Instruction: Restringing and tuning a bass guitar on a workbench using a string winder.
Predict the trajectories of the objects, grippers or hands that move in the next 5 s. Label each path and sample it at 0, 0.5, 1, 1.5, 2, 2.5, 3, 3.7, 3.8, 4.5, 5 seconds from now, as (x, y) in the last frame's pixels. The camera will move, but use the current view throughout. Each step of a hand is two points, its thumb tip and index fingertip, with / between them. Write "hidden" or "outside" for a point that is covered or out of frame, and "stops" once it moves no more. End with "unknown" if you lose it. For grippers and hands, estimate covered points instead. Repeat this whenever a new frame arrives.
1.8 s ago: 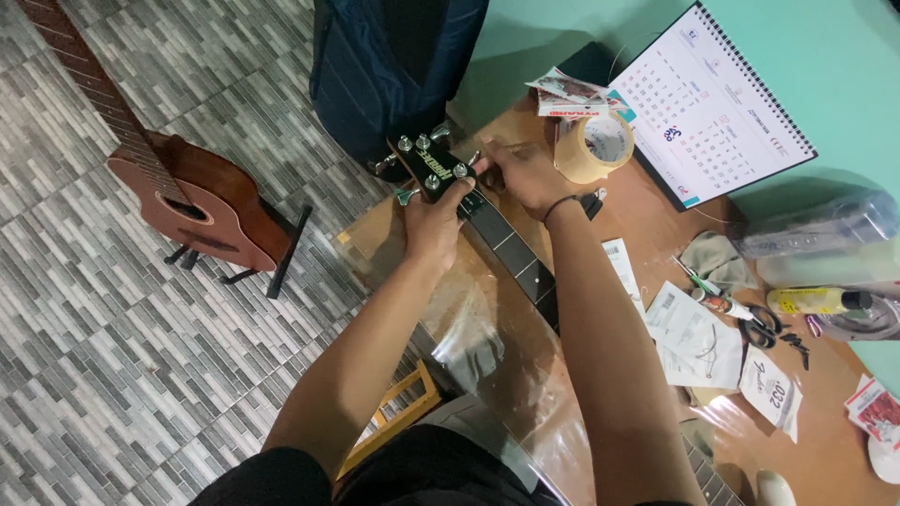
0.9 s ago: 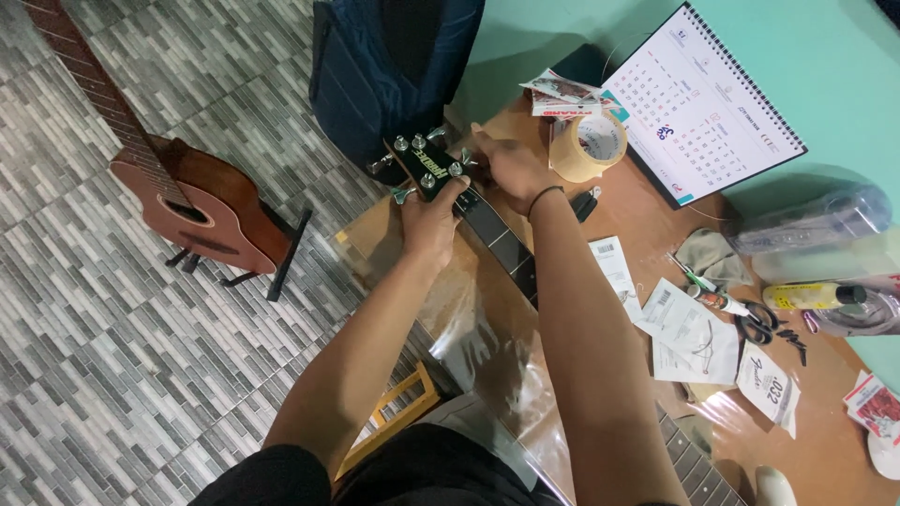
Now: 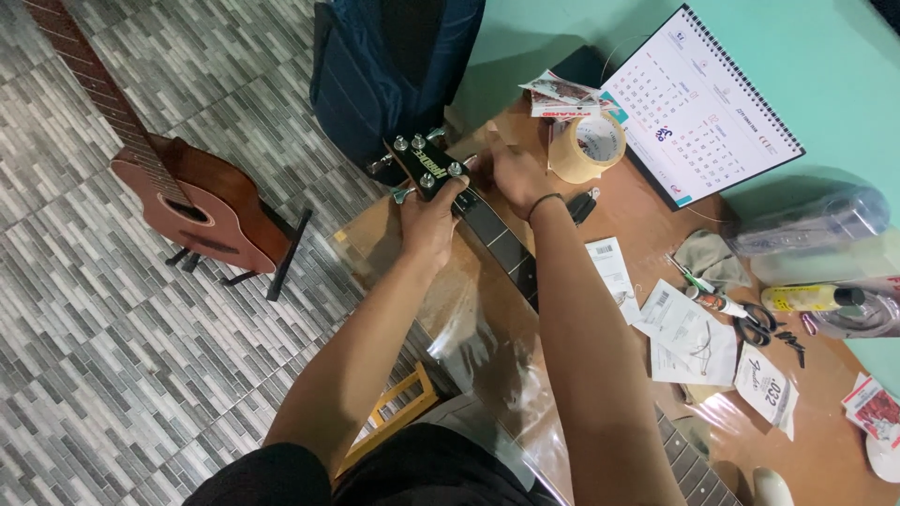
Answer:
white bass guitar: (529, 281) (529, 282) (531, 282) (531, 285) (532, 287) (532, 288) (582, 341) (586, 359) (608, 385) (528, 281) (533, 287)
thin metal bass string: hidden hidden hidden hidden hidden hidden (502, 216) (536, 261) (550, 275) hidden hidden
right hand: (469, 121)/(469, 163) (483, 124)/(475, 154) (471, 120)/(456, 158) (488, 130)/(468, 157) (487, 133)/(472, 162) (484, 130)/(470, 171) (493, 213)/(498, 216) (540, 261)/(549, 263) (555, 276)/(562, 277) (472, 143)/(472, 160) (483, 127)/(472, 165)

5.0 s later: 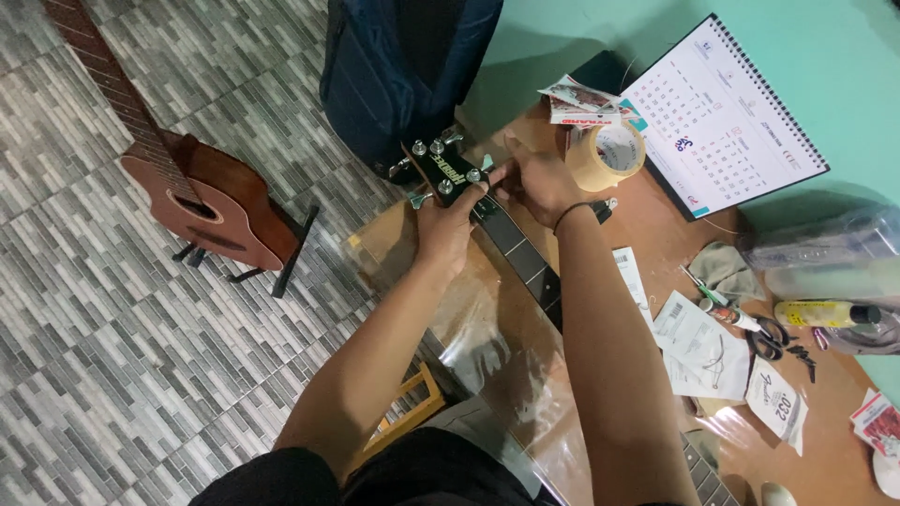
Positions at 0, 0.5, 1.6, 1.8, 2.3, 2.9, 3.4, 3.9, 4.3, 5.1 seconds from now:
white bass guitar: (550, 299) (547, 293) (546, 295) (540, 288) (546, 293) (539, 285) (542, 292) (541, 291) (534, 284) (539, 294)
left hand: (502, 175)/(482, 170) (493, 179)/(467, 172) (496, 176)/(474, 174) (492, 180)/(467, 176) (489, 184)/(465, 178) (488, 180)/(462, 173) (494, 178)/(471, 173) (495, 178)/(474, 175) (492, 179)/(471, 177) (486, 195)/(459, 185)
right hand: (503, 135)/(490, 173) (478, 158)/(477, 162) (496, 149)/(491, 175) (483, 144)/(481, 178) (493, 150)/(487, 156) (484, 146)/(479, 176) (494, 151)/(477, 155) (498, 148)/(485, 174) (475, 155)/(479, 169) (490, 167)/(479, 159)

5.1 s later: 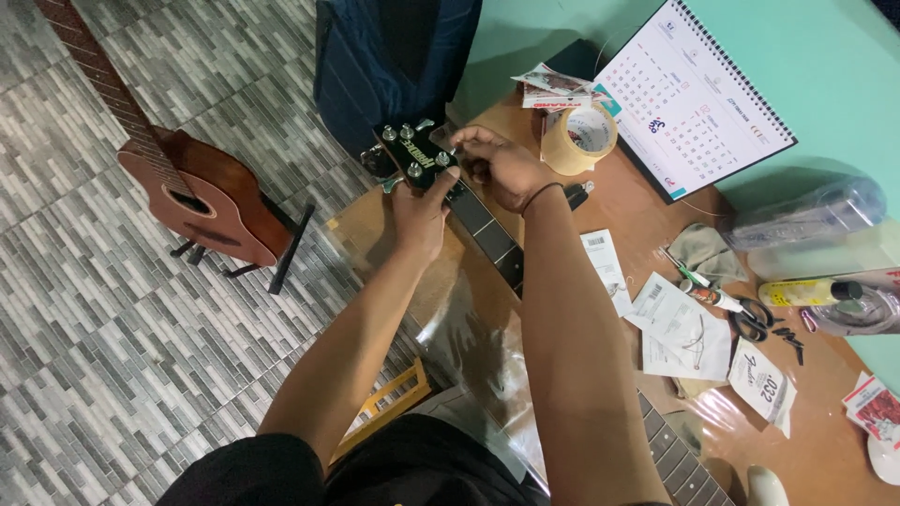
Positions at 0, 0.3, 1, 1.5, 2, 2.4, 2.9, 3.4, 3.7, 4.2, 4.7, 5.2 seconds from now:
white bass guitar: (513, 271) (512, 270) (525, 286) (621, 392) (615, 392) (646, 433) (636, 417) (637, 421) (650, 444) stops
thin metal bass string: hidden hidden hidden (528, 261) (545, 284) (617, 363) (683, 437) (686, 443) (689, 448) (689, 449) (723, 492) (726, 498)
left hand: (457, 172)/(434, 166) (476, 178)/(449, 151) (463, 191)/(431, 169) (436, 178)/(424, 181) (466, 177)/(413, 167) (432, 164)/(405, 170) (454, 162)/(454, 162) (564, 295)/(553, 272) (672, 427)/(661, 426) (673, 428)/(657, 417) (699, 464)/(687, 451) (703, 470)/(693, 454)
right hand: (461, 146)/(450, 139) (455, 139)/(457, 151) (455, 154)/(453, 160) (523, 270)/(523, 257) (525, 307)/(534, 289) (585, 379)/(611, 361) (640, 455)/(681, 435) (666, 456)/(682, 437) (706, 474)/(707, 467) (707, 476)/(712, 474) outside outside

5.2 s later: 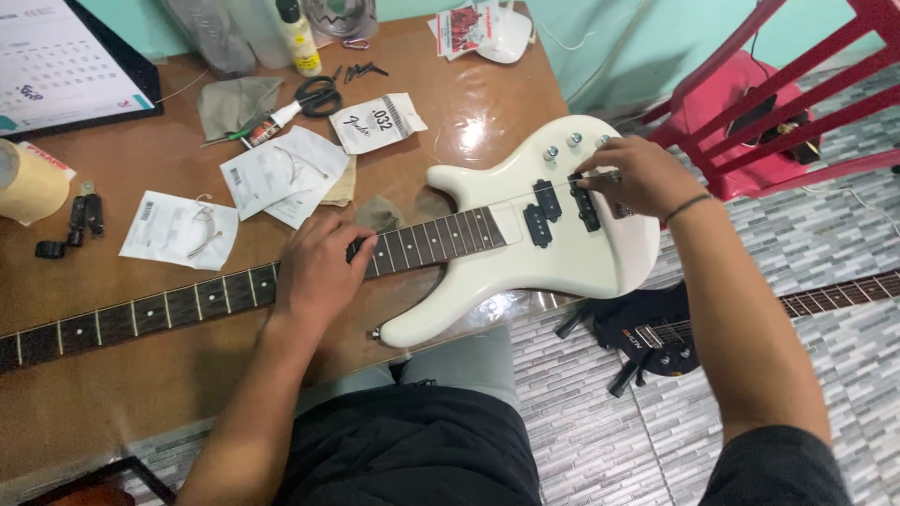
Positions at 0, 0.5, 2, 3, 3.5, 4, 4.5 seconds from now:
thin metal bass string: (422, 225) (427, 226) (443, 219) (444, 219) (374, 235) (426, 221) (195, 281)
left hand: (373, 239)/(366, 237) (373, 241)/(367, 240) (582, 178)/(579, 174) (587, 175)/(587, 174) (472, 203)/(466, 207) (391, 217)/(377, 230) (173, 290)/(181, 287)
right hand: (582, 182)/(579, 173) (611, 185)/(603, 179) (614, 185)/(618, 175) (618, 184)/(626, 165) (572, 184)/(580, 173) (463, 219)/(465, 206) (216, 283)/(211, 273)

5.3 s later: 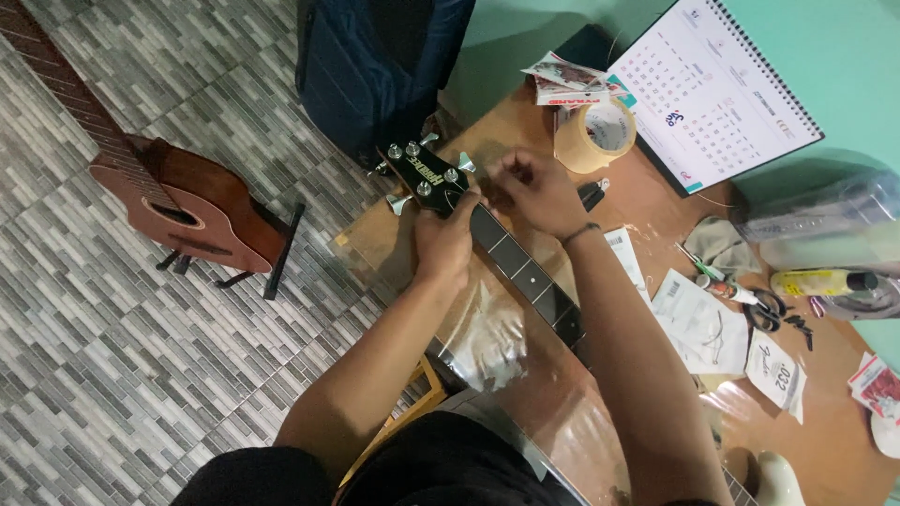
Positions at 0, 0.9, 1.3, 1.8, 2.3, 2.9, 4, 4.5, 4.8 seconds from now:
white bass guitar: (570, 323) (541, 300) (541, 302) (543, 303) (543, 302) (541, 301) (727, 495) stops
thin metal bass string: (520, 250) (514, 245) (515, 247) (518, 250) (519, 250) (517, 250) (611, 343) outside (699, 444)
left hand: (477, 186)/(477, 191) (480, 187)/(474, 189) (482, 187)/(477, 190) (479, 191)/(473, 195) (479, 188)/(475, 191) (479, 188)/(473, 188) (617, 344)/(624, 319) (745, 505)/(737, 490) outside
right hand: (495, 177)/(493, 176) (462, 144)/(474, 171) (468, 129)/(463, 160) (473, 125)/(467, 159) (472, 123)/(471, 165) (470, 128)/(484, 172) (608, 344)/(612, 342) outside outside

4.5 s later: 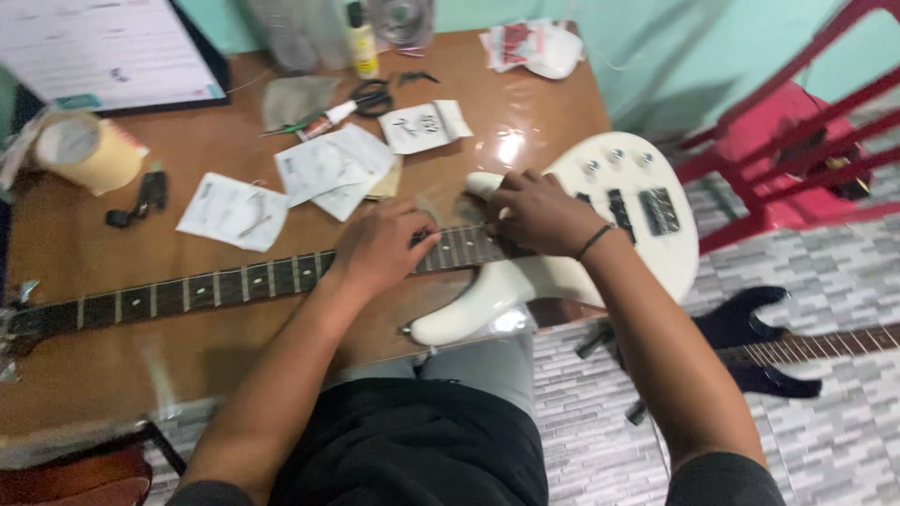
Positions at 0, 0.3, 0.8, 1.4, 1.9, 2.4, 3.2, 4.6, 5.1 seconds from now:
white bass guitar: (447, 249) (447, 249) (447, 249) (447, 249) (447, 249) (447, 249) (447, 249) (193, 293) (186, 297)
thin metal bass string: (461, 228) (410, 231) (429, 228) (435, 230) (439, 230) (444, 227) (305, 259) (118, 292) (118, 292)
left hand: (437, 238)/(432, 234) (531, 210)/(516, 212) (618, 183)/(607, 186) (632, 188)/(620, 186) (642, 188)/(629, 192) (563, 205)/(552, 207) (287, 267)/(278, 275) (46, 297)/(40, 299) (35, 300)/(30, 302)
right hand: (498, 228)/(496, 220) (657, 204)/(664, 187) (653, 205)/(658, 188) (660, 204)/(660, 189) (657, 202)/(661, 193) (645, 198)/(649, 189) (333, 263)/(327, 257) outside outside

